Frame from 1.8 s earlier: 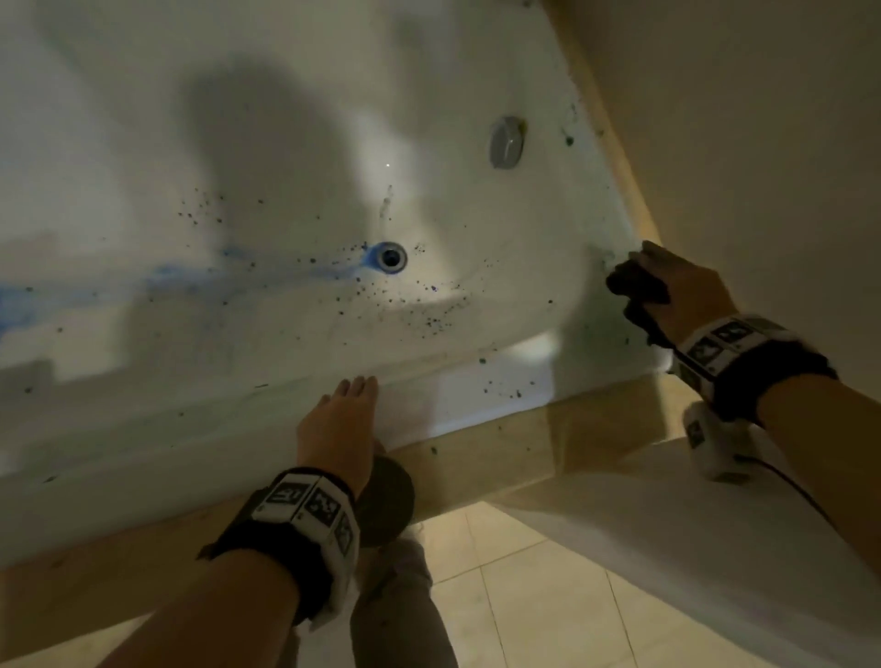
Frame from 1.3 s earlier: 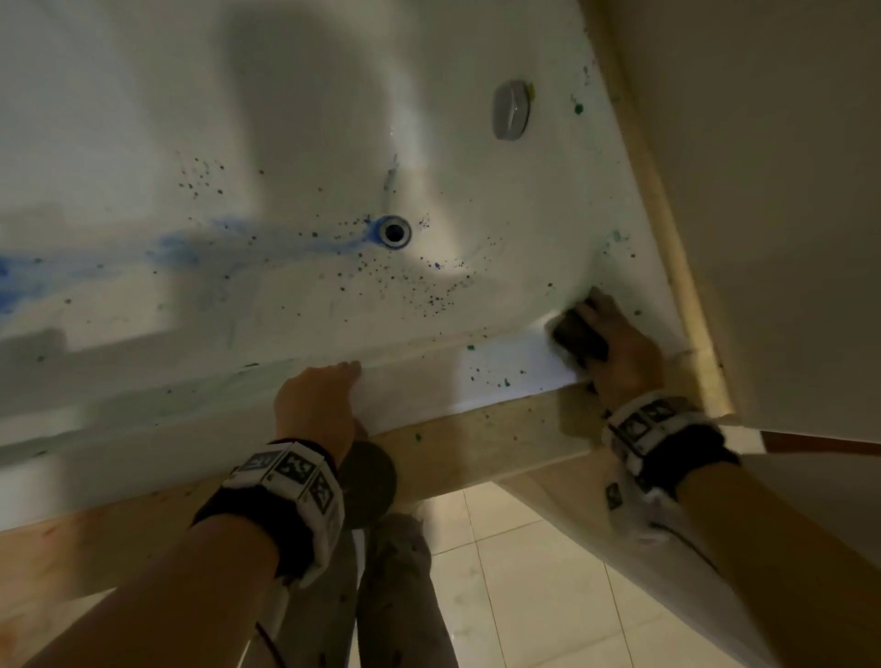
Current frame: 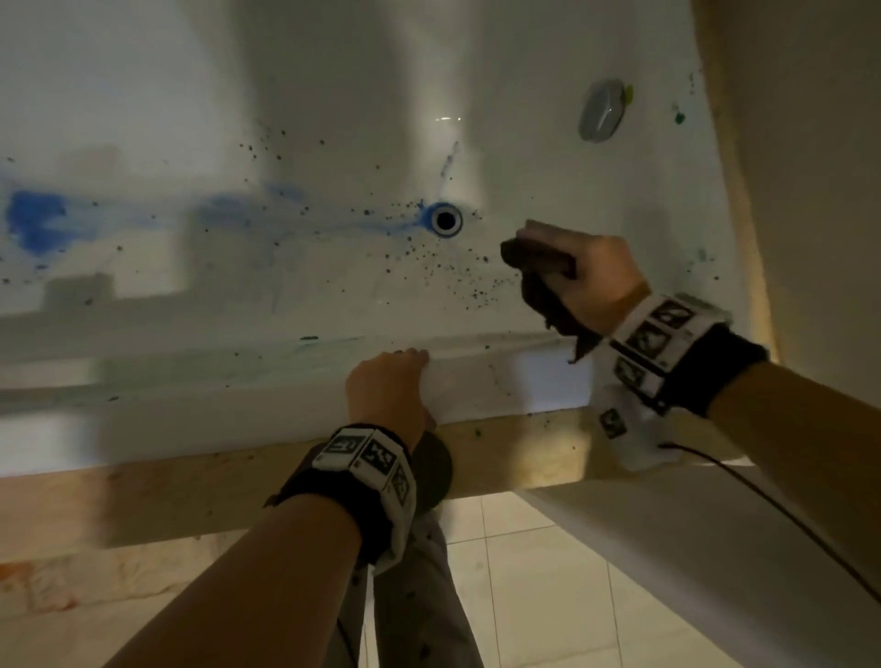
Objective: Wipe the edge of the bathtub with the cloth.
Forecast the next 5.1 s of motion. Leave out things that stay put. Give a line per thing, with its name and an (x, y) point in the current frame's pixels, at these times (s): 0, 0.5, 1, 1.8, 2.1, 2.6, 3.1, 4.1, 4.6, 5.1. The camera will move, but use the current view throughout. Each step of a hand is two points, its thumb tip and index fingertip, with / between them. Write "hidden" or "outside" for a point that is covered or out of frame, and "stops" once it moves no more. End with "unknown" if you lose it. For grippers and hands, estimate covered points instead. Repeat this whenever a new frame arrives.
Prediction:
dark brown cloth: (545, 284) (502, 369) (509, 411) (464, 384) (488, 293) (729, 254) (737, 275) (744, 215) (574, 311) (587, 333)
left hand: (435, 406)/(423, 337) (435, 400)/(427, 333) (438, 403)/(427, 334) (444, 394)/(431, 337) (444, 401)/(431, 332) (463, 366)/(452, 324) (565, 369)/(550, 327) (511, 369)/(494, 346) stops
right hand: (541, 268)/(518, 229) (493, 386)/(463, 350) (505, 437)/(461, 402) (448, 420)/(438, 365) (489, 293)/(468, 275) (733, 241)/(747, 224) (738, 282)/(760, 247) (729, 230)/(752, 203) (584, 321)/(570, 284) (595, 327)/(593, 296)

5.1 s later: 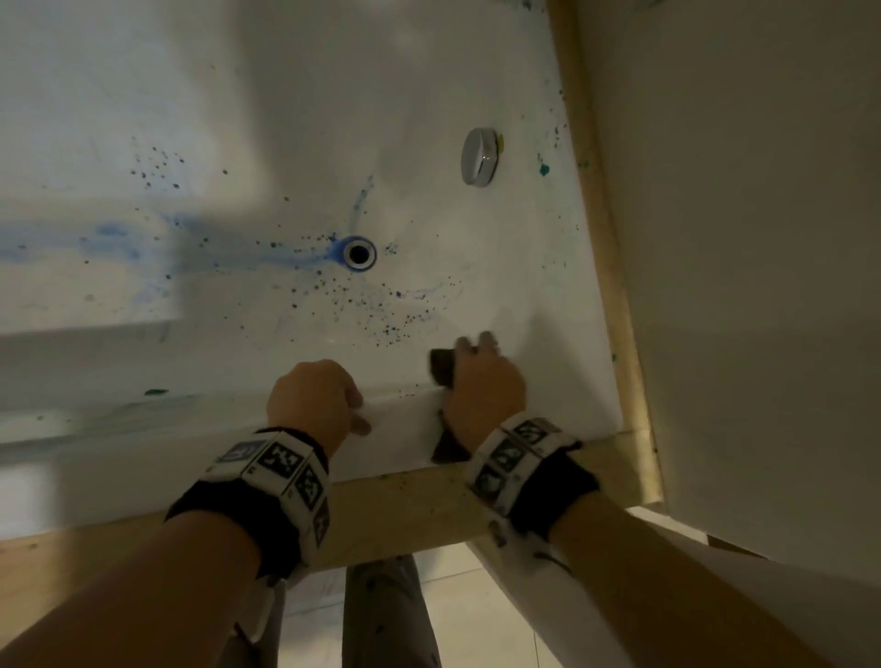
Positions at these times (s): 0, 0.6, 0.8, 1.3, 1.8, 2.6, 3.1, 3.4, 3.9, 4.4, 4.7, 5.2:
dark brown cloth: (446, 386) (547, 189) (565, 194) (461, 364) (419, 249) hidden hidden hidden hidden hidden hidden outside
left hand: (371, 422)/(355, 395) (427, 401)/(419, 354) (447, 396)/(437, 344) (432, 389)/(416, 343) (228, 361)/(222, 326) unknown
right hand: (452, 381)/(454, 346) (528, 187)/(540, 176) (571, 213)/(570, 171) (468, 368)/(450, 340) (393, 230)/(411, 202) unknown

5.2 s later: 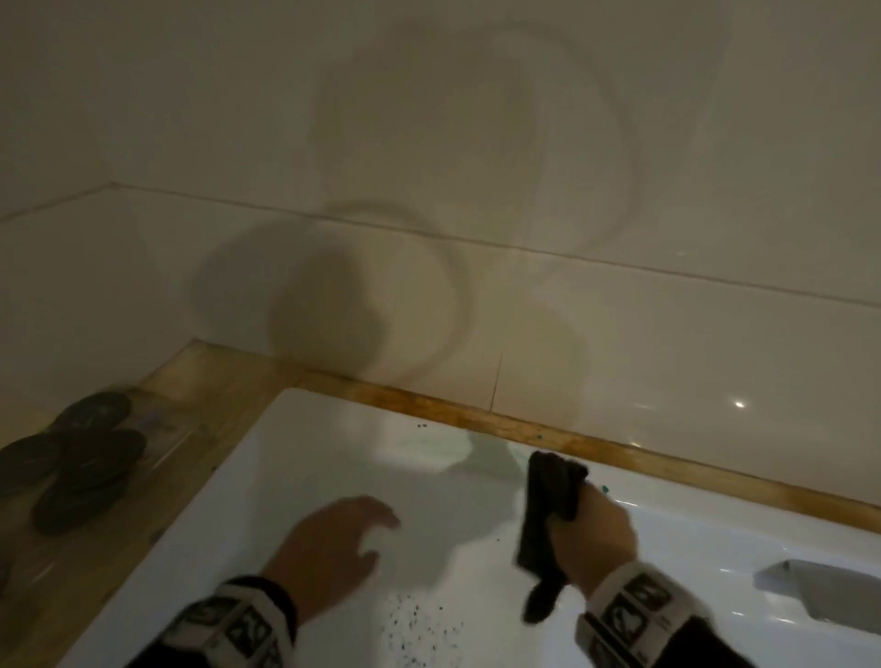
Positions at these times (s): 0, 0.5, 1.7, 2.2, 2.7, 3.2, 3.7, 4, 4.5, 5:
dark brown cloth: (548, 523) (611, 461) (439, 414) (399, 412) (387, 444) (393, 417) (424, 448) (478, 456) (496, 486) (754, 643)
left hand: (388, 537)/(414, 507) (349, 476)/(334, 400) (338, 487)/(328, 410) (338, 486)/(326, 409) (329, 501)/(330, 412) (330, 495)/(332, 410) (327, 495)/(327, 410) (328, 498)/(322, 409) (387, 487)/(383, 439) (476, 594)/(487, 534)
right hand: (550, 492)/(545, 501) (600, 482)/(612, 476) (443, 429)/(433, 409) (409, 412)/(394, 394) (370, 503)/(344, 464) (365, 428)/(353, 392) (416, 472)/(400, 459) (461, 494)/(431, 446) (463, 504)/(468, 480) outside/(752, 634)

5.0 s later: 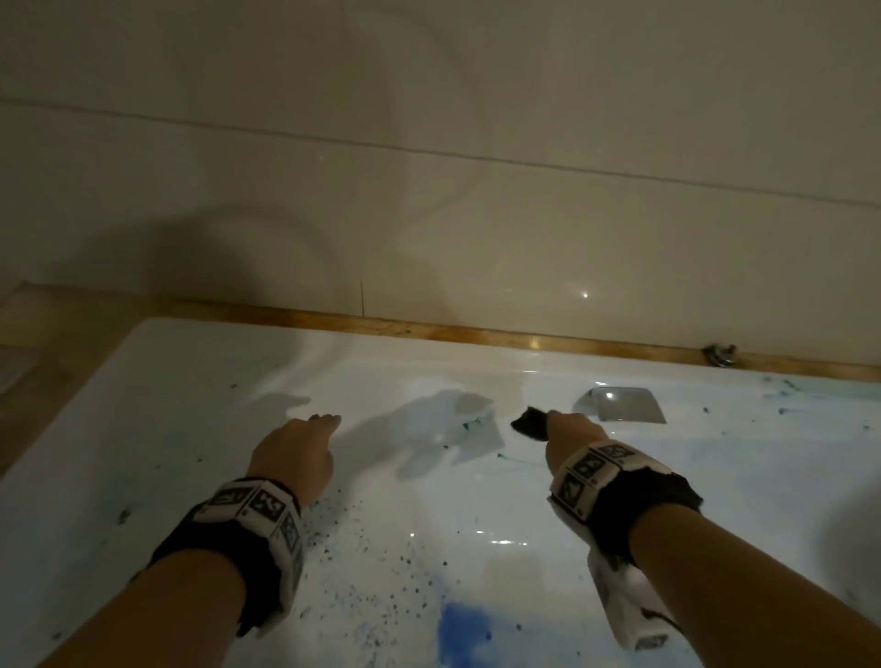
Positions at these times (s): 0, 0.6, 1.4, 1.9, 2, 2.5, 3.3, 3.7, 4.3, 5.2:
dark brown cloth: (537, 424) (494, 369) (204, 392) (221, 442) (250, 444) (528, 555) outside (848, 492) (677, 355) (796, 348)
left hand: (329, 436)/(341, 394) (286, 423)/(292, 377) (175, 463)/(108, 402) (136, 463)/(131, 416) (149, 460)/(153, 416) (398, 515)/(412, 458) outside/(876, 432) (830, 477)/(837, 486) (631, 406)/(633, 352) (691, 387)/(676, 369)
right hand: (542, 437)/(540, 422) (465, 365)/(475, 341) (192, 426)/(160, 378) (224, 455)/(200, 432) (252, 457)/(233, 432) (502, 588)/(527, 540) outside (849, 480)/(812, 475) (692, 383)/(666, 333) (811, 361)/(792, 328)

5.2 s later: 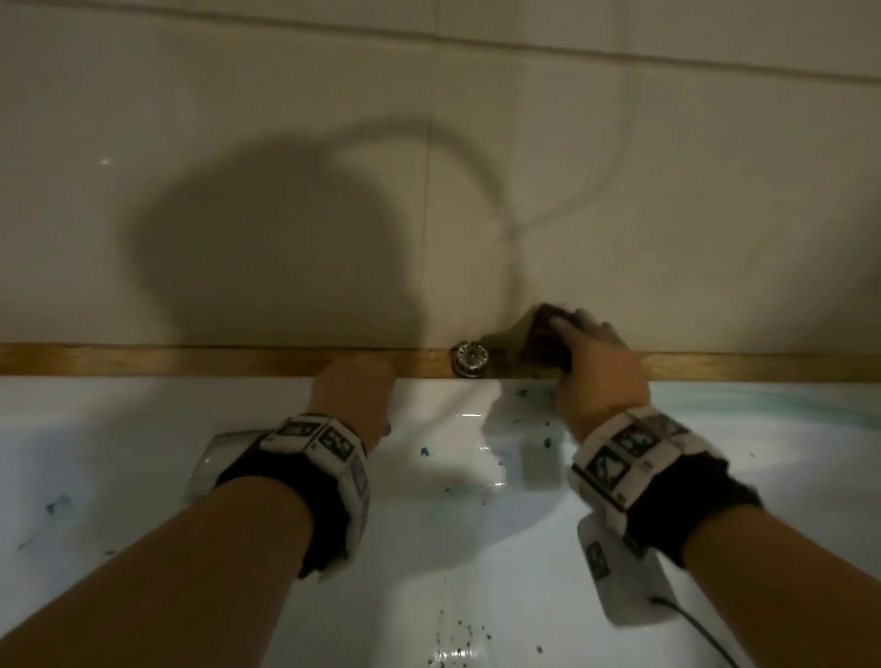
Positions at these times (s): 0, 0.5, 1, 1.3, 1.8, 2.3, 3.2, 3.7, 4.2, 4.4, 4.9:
dark brown cloth: (553, 339) (570, 440) (542, 438) (605, 399) (662, 367) (679, 382) (682, 401) (729, 421) (761, 466) (845, 394) (792, 460)
left hand: (392, 419)/(384, 387) (397, 431)/(382, 393) (395, 437)/(383, 389) (394, 435)/(379, 385) (395, 436)/(376, 391) (392, 438)/(377, 388) (542, 417)/(538, 376) (608, 413)/(597, 396) (614, 416)/(601, 390) (618, 416)/(603, 390) (611, 430)/(594, 390)
right hand: (570, 361)/(551, 306) (586, 464)/(547, 436) (562, 524)/(509, 462) (559, 422)/(544, 359) (681, 400)/(655, 348) (709, 419)/(679, 359) (667, 456)/(618, 381) (745, 414)/(713, 398) (777, 488)/(717, 441) outside/(846, 352) (805, 472)/(751, 437)

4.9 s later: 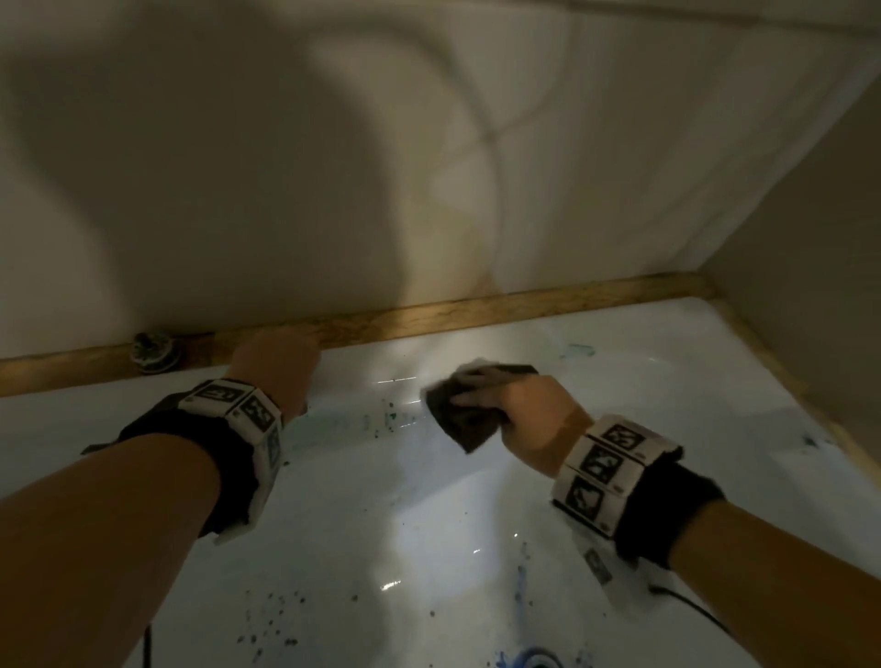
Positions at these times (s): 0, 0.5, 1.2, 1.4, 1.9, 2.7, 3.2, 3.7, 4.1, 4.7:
dark brown cloth: (472, 404) (552, 355) (665, 283) (644, 348) (442, 387) (401, 385) (67, 438) (166, 474) (64, 495) (320, 449)
left hand: (308, 402)/(301, 360) (306, 396)/(307, 358) (308, 399)/(308, 360) (308, 400)/(308, 358) (324, 401)/(322, 354) outside outside outside outside outside
right hand: (479, 415)/(441, 387) (513, 372)/(507, 318) (662, 303)/(663, 274) (601, 347)/(609, 308) (400, 422)/(399, 353) (380, 420)/(343, 353) (83, 477)/(18, 428) (138, 537)/(156, 510) (41, 530)/(44, 517) (341, 518)/(297, 461)

